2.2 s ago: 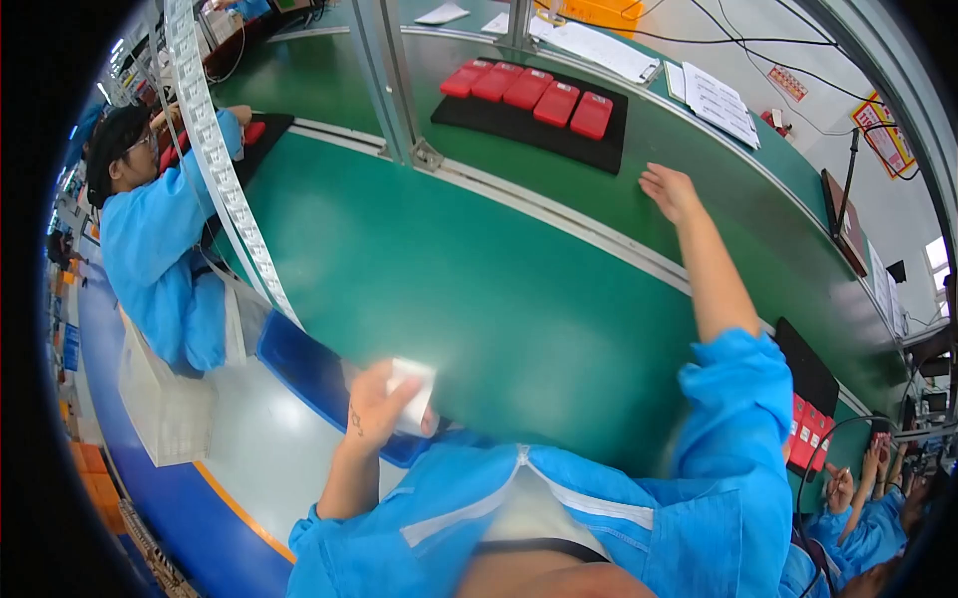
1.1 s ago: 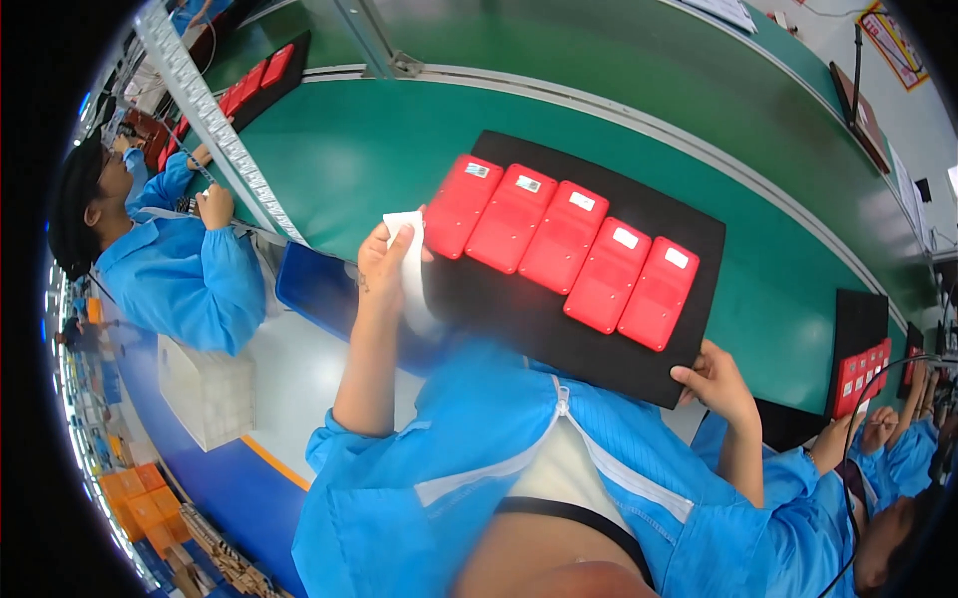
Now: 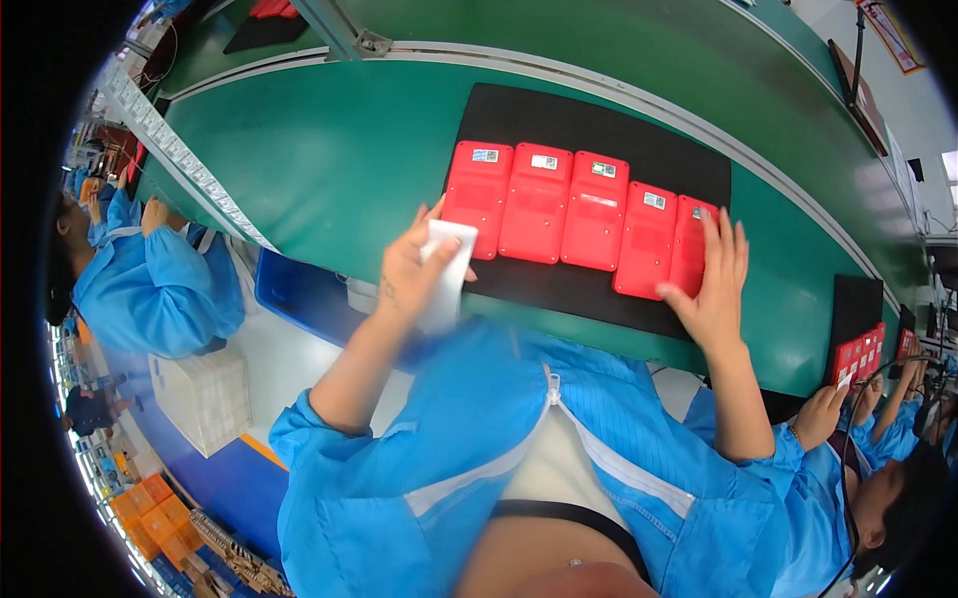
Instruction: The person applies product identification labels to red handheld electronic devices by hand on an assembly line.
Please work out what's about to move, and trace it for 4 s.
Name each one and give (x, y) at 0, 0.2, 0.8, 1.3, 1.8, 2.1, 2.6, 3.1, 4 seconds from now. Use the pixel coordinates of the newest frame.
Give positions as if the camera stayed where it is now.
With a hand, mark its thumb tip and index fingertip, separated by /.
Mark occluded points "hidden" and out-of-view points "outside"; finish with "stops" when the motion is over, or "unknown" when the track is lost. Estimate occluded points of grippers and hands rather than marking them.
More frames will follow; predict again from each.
long white strips of labels: (446, 262) (412, 244) (233, 339) (142, 435) (147, 431) (407, 304) (572, 277) (529, 275) (572, 279)
white barcode label: hidden hidden hidden hidden hidden hidden (585, 270) (690, 254) (692, 250)
left hand: (454, 236)/(463, 224) (413, 218)/(426, 214) (210, 346)/(179, 304) (113, 461)/(91, 413) unknown
right hand: (656, 276)/(698, 213) (577, 184)/(588, 139) (246, 326)/(246, 305) (85, 374)/(91, 342) outside (653, 227)/(655, 203) (605, 283)/(609, 274) (699, 249)/(700, 252) (607, 290)/(611, 273)

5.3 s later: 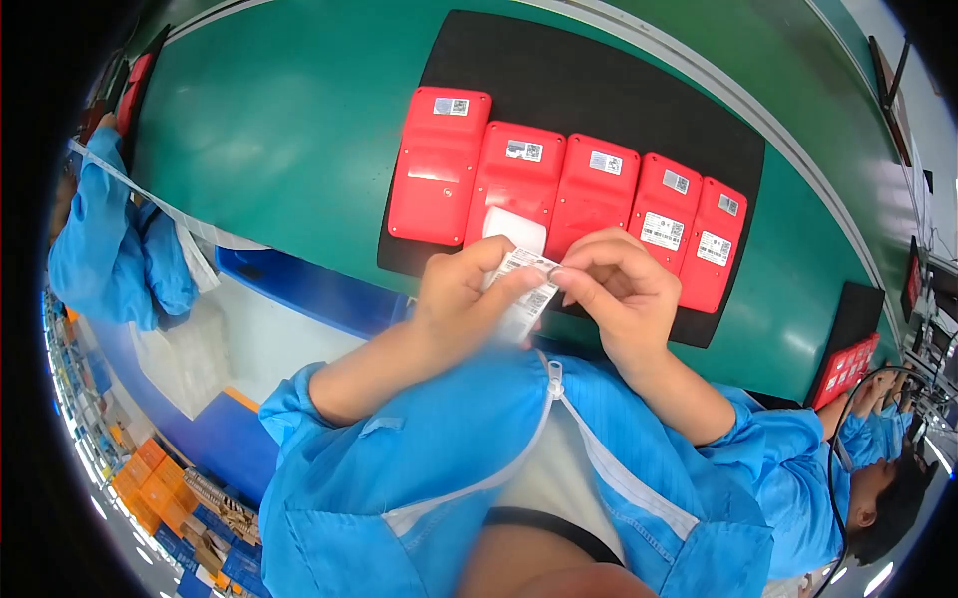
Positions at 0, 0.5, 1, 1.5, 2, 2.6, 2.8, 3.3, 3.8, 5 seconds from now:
long white strips of labels: (519, 278) (489, 278) (488, 267) (474, 276) (407, 261) (402, 263) (402, 266) (389, 269) (383, 274) (389, 286)
white barcode label: (530, 268) (595, 222) (602, 217) hidden hidden hidden (581, 217) stops
white barcode label: hidden hidden hidden (528, 190) (521, 211) (504, 207) stops
white barcode label: hidden hidden hidden hidden hidden (417, 247) (416, 246) (467, 196) (468, 193) (426, 187)
left hand: (540, 281)/(539, 282) (499, 297)/(512, 279) (499, 276)/(502, 273) (480, 293)/(487, 278) (411, 264)/(422, 251) (401, 252)/(417, 259) (411, 255)/(426, 257) (392, 270)/(406, 266) (375, 286)/(391, 285) (386, 284)/(398, 273)
right hand: (561, 276)/(568, 257) (611, 210)/(616, 212) (614, 213)/(642, 210) (559, 186)/(563, 183) (539, 198)/(546, 197) (463, 177)/(473, 124) (429, 263)/(428, 245) (473, 181)/(483, 184) (471, 178)/(487, 181) (406, 272)/(408, 271)

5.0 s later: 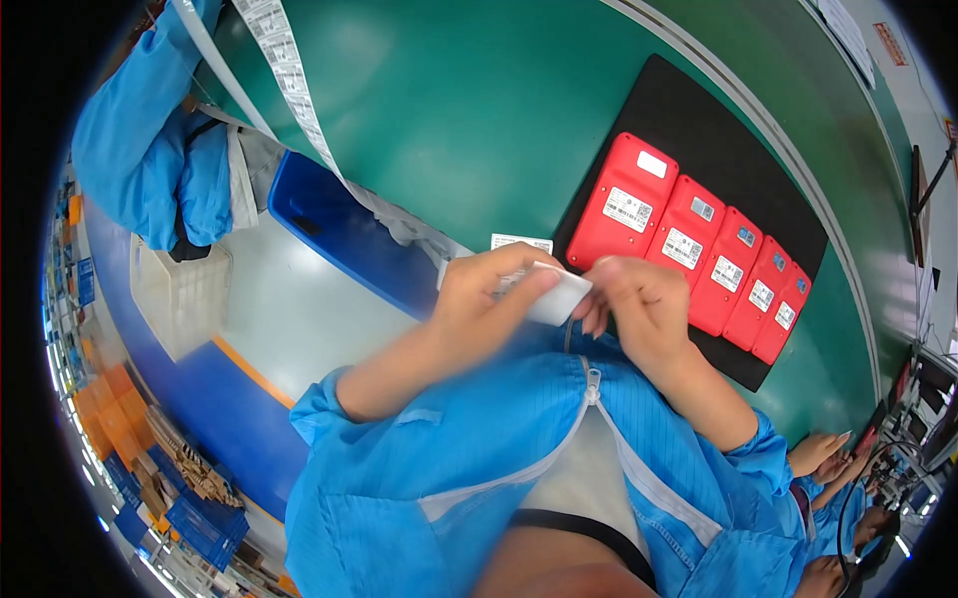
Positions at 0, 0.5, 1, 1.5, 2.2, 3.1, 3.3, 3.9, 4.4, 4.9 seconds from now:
long white strips of labels: (548, 289) (573, 302) (565, 299) (576, 300) (606, 321) (639, 336) (643, 342) (652, 328) (671, 351) (680, 342)
left hand: (545, 286)/(551, 277) (582, 302)/(587, 287) (582, 298)/(584, 281) (587, 279)/(589, 278) (623, 323)/(626, 304) (657, 342)/(654, 325) (657, 350)/(662, 330) (667, 316)/(665, 317) (684, 350)/(680, 335) (690, 341)/(690, 328)
right hand: (581, 281)/(576, 280) (656, 240)/(656, 234) (644, 212)/(645, 214) (633, 238)/(655, 226) (686, 254)/(688, 255) (731, 296)/(734, 293) (735, 268)/(734, 270) (716, 270)/(730, 271) (773, 299)/(772, 296) (763, 291)/(760, 291)

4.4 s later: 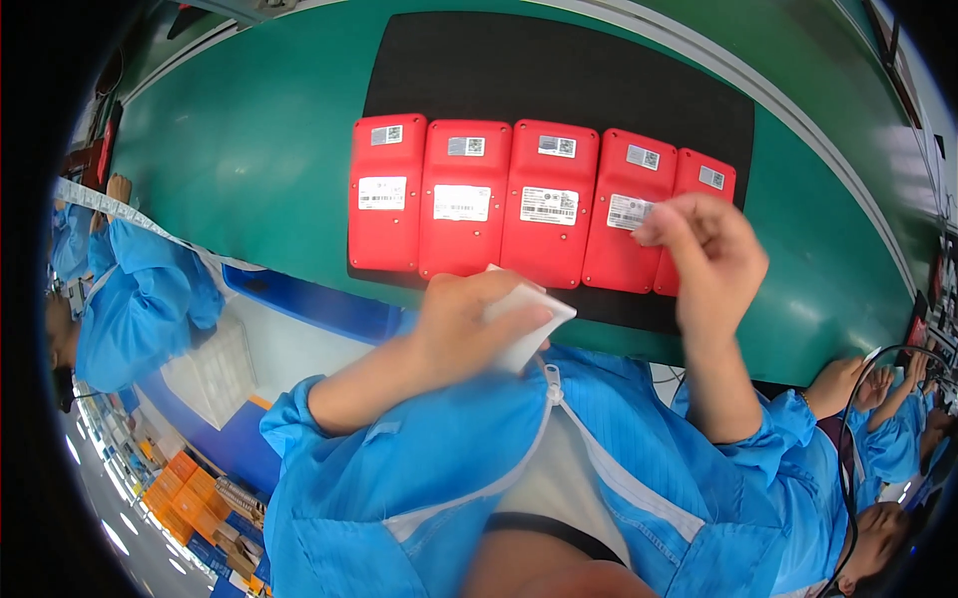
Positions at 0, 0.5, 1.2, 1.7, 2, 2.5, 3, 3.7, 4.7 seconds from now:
black foam mat: (554, 164) (554, 164) (554, 164) (554, 164) (554, 164) (558, 138) (848, 238) (878, 338) (878, 338)
red handheld device: (629, 211) (629, 211) (629, 211) (629, 211) (629, 211) (621, 173) hidden hidden hidden
red handheld device: (698, 214) (698, 214) (698, 214) (698, 214) (698, 214) (688, 183) hidden hidden hidden
black foam mat: hidden hidden hidden hidden hidden outside outside outside (537, 178)
red handheld device: hidden hidden hidden hidden hidden hidden outside outside (415, 192)
red handheld device: hidden hidden hidden hidden hidden hidden outside outside (515, 187)
red handheld device: hidden hidden hidden hidden hidden hidden outside outside (594, 192)
red handheld device: hidden hidden hidden hidden hidden outside outside outside (639, 283)
long white strips of labels: (527, 317) (519, 306) (556, 313) (551, 306) (539, 308) (383, 318) (378, 305) (187, 354) (391, 231)
left hand: (539, 312)/(543, 293) (532, 302)/(535, 285) (567, 305)/(563, 302) (556, 307)/(558, 291) (545, 308)/(549, 290) (382, 312)/(392, 295) (381, 298)/(394, 283) (165, 355)/(175, 337) (404, 215)/(422, 189)
right hand: (664, 211)/(663, 208) (653, 204)/(655, 206) (634, 278)/(640, 270) (702, 219)/(706, 220) (694, 211)/(705, 220) (342, 213)/(347, 186) (779, 186)/(791, 185) outside (607, 287)/(665, 226)

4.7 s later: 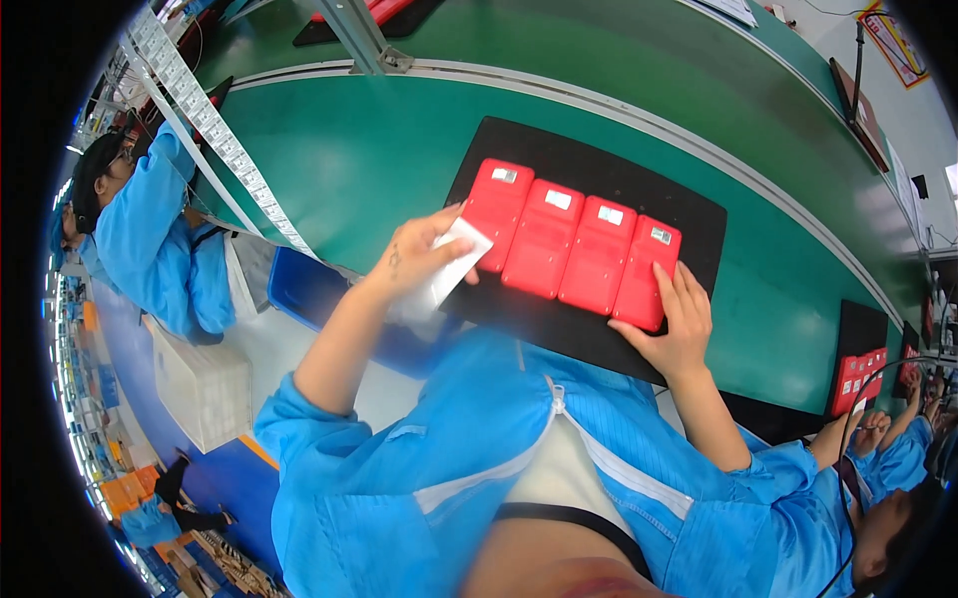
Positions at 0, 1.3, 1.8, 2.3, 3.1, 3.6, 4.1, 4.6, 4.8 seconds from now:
red handheld device: (645, 274) hidden hidden (650, 270) (651, 254) stops
long white strips of labels: (454, 257) (155, 420) (149, 342) (399, 308) (430, 267) (529, 282) (534, 292) (526, 272) (530, 284)
white barcode label: hidden hidden hidden hidden hidden (544, 268) (659, 261) stops
left hand: (468, 244)/(481, 230) (161, 423)/(147, 392) (107, 341)/(113, 319) (403, 295)/(412, 296) (436, 245)/(446, 246) (543, 281)/(549, 280) (541, 309)/(548, 297) (535, 278)/(541, 277) (539, 285)/(540, 286)
right hand: (618, 322)/(662, 265) (111, 409)/(126, 385) (239, 152)/(260, 142) (629, 290)/(666, 204) (677, 292)/(693, 264) (562, 291)/(565, 276) (670, 260)/(673, 261) (666, 258)/(672, 262) (656, 258)/(678, 254)

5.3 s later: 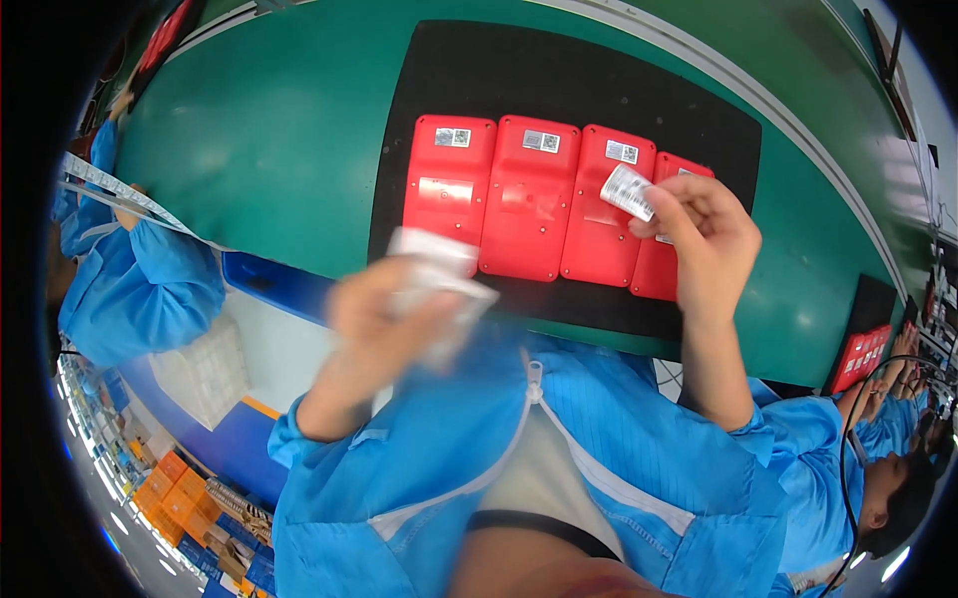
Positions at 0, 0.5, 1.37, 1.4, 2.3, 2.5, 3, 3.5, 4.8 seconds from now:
long white strips of labels: (442, 292) (410, 281) (419, 283) (424, 285) (411, 277) (424, 288) (416, 287) (394, 303) (432, 305)
white barcode label: (629, 191) (598, 210) hidden hidden (556, 219) (556, 219) (556, 219) (556, 219) hidden
white barcode label: hidden hidden (536, 210) (545, 215) (501, 206) hidden hidden hidden hidden
white barcode label: hidden hidden hidden hidden (421, 261) (472, 193) (470, 217) (455, 206) (455, 206)
left hand: (447, 306)/(449, 288) (409, 275)/(421, 271) (434, 293)/(441, 291) (431, 293)/(438, 289) (425, 273)/(440, 270) (434, 301)/(443, 292) (422, 306)/(431, 296) (408, 358)/(422, 344) (441, 302)/(446, 276)
right hand: (656, 194)/(658, 188) (616, 198)/(622, 200) (560, 196)/(563, 196) (559, 199)/(564, 200) (434, 272)/(442, 249) (485, 198)/(486, 191) (481, 199)/(490, 197) (440, 234)/(457, 211) (492, 193)/(491, 188)

